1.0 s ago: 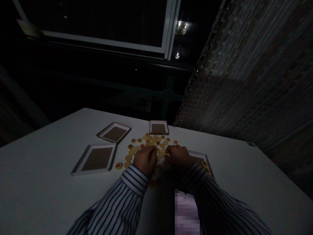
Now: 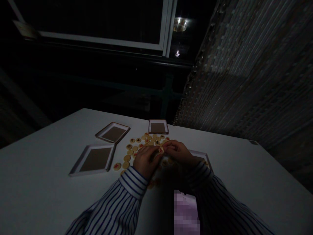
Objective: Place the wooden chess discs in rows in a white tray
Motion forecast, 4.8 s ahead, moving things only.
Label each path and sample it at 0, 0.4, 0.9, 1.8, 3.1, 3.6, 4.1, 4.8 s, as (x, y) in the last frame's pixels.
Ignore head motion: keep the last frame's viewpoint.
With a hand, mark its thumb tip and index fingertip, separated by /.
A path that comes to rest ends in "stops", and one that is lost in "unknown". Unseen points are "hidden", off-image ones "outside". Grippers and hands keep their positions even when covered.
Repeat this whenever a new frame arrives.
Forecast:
wooden chess disc with red character: (161, 150) (161, 151) (160, 149) (142, 141) (147, 151) hidden hidden hidden
wooden chess disc with black character: hidden hidden hidden hidden (149, 157) (148, 155) (147, 144) (148, 144)
left hand: (161, 154)/(160, 148) (161, 154)/(160, 148) (161, 152)/(160, 147) (141, 141)/(141, 138) (148, 160)/(148, 154) (150, 158)/(148, 153) (149, 146)/(148, 142) (147, 143)/(148, 150)
right hand: (164, 150)/(163, 149) (164, 149)/(161, 148) (164, 151)/(160, 146) (168, 151)/(169, 148) (168, 151)/(169, 149) (168, 150)/(168, 149) (166, 149)/(164, 147) (149, 150)/(148, 142)

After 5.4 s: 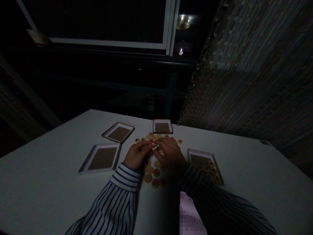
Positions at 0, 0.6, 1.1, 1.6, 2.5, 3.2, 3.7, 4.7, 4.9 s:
wooden chess disc with black character: (154, 146) (149, 141) (154, 144) (160, 149) (192, 145) (198, 153) (195, 152) (208, 150) (207, 152)
left hand: (153, 145)/(154, 143) (148, 141)/(148, 139) (153, 143)/(152, 140) (160, 148)/(158, 145) (193, 146)/(188, 141) (200, 156)/(194, 151) (196, 154)/(191, 150) (198, 171)/(196, 160) (196, 175)/(194, 160)
right hand: (155, 149)/(153, 144) (160, 145)/(158, 139) (179, 145)/(177, 139) (199, 153)/(194, 148) (217, 149)/(206, 146) (202, 151)/(196, 149) (200, 154)/(194, 149) (212, 153)/(206, 150) (211, 155)/(207, 154)

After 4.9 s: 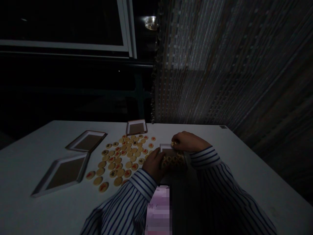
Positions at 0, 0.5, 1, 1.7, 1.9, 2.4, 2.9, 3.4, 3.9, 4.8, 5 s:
wooden chess disc with black character: (173, 144) (173, 149) (173, 151) (173, 152) stops
right hand: (175, 145)/(174, 145) (176, 151)/(174, 148) (175, 153)/(173, 150) (176, 154)/(172, 152) (177, 154)/(172, 152) (177, 153)/(172, 152) (180, 150)/(176, 149) (180, 151)/(177, 150) (178, 151)/(175, 150) (177, 150)/(174, 149) (177, 143)/(175, 143)

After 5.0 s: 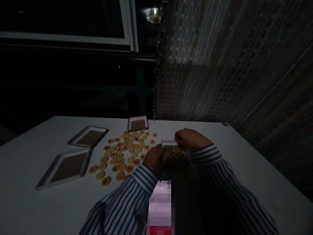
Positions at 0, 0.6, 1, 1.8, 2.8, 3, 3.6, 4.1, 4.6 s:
left hand: (167, 159)/(166, 149) (133, 136)/(133, 136) (113, 144)/(114, 144) (116, 157)/(120, 153) (124, 153)/(121, 153) (124, 154)/(121, 153) (115, 143)/(115, 141) (111, 141)/(117, 141) (114, 143)/(119, 143)
right hand: (179, 140)/(177, 140) (177, 134)/(174, 134) (160, 135)/(159, 133) (127, 148)/(125, 147) (129, 148)/(126, 146) (128, 148)/(126, 147) (129, 146)/(126, 144) (128, 146)/(124, 144) (118, 149)/(116, 145)

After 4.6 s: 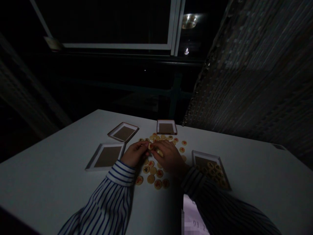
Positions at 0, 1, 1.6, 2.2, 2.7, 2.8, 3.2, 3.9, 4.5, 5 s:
round wooden chess disc: hidden hidden hidden (162, 155) (161, 155) (161, 156) (162, 152) (157, 148) (157, 150) (158, 153)
left hand: (150, 144)/(152, 144) (139, 144)/(139, 144) (143, 146)/(143, 146) (148, 149)/(150, 149) (148, 150)/(150, 149) (148, 150)/(150, 150) (149, 151)/(150, 149) (158, 153)/(156, 146) (158, 153)/(157, 146) (158, 155)/(159, 150)
right hand: (153, 151)/(151, 147) (152, 158)/(150, 156) (162, 150)/(162, 150) (160, 156)/(160, 154) (160, 157)/(159, 154) (160, 157)/(159, 154) (160, 153)/(159, 150) (158, 146)/(158, 147) (159, 147)/(158, 148) (164, 144)/(162, 144)

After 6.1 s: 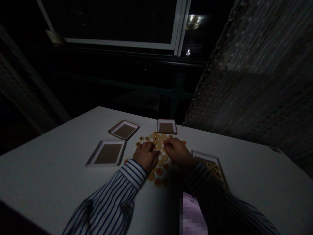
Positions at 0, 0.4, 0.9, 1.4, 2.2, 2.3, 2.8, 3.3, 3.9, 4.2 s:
wooden chess disc with black character: hidden (167, 155) (167, 156) (167, 157) (161, 147) (160, 148) (160, 148) (159, 148) (159, 150) (159, 151)
left hand: (158, 156)/(160, 153) (155, 157)/(159, 152) (154, 155)/(158, 149) (153, 153)/(159, 149) (160, 153)/(160, 145) (160, 152)/(160, 145) (160, 151)/(161, 145) (159, 152)/(159, 146) (159, 154)/(160, 148) (160, 155)/(160, 148)
right hand: (166, 146)/(162, 145) (165, 158)/(163, 154) (165, 160)/(163, 155) (165, 162)/(163, 156) (162, 147)/(157, 147) (162, 146)/(158, 147) (162, 145)/(159, 148) (163, 145)/(160, 144) (164, 142)/(161, 143) (168, 141)/(165, 143)

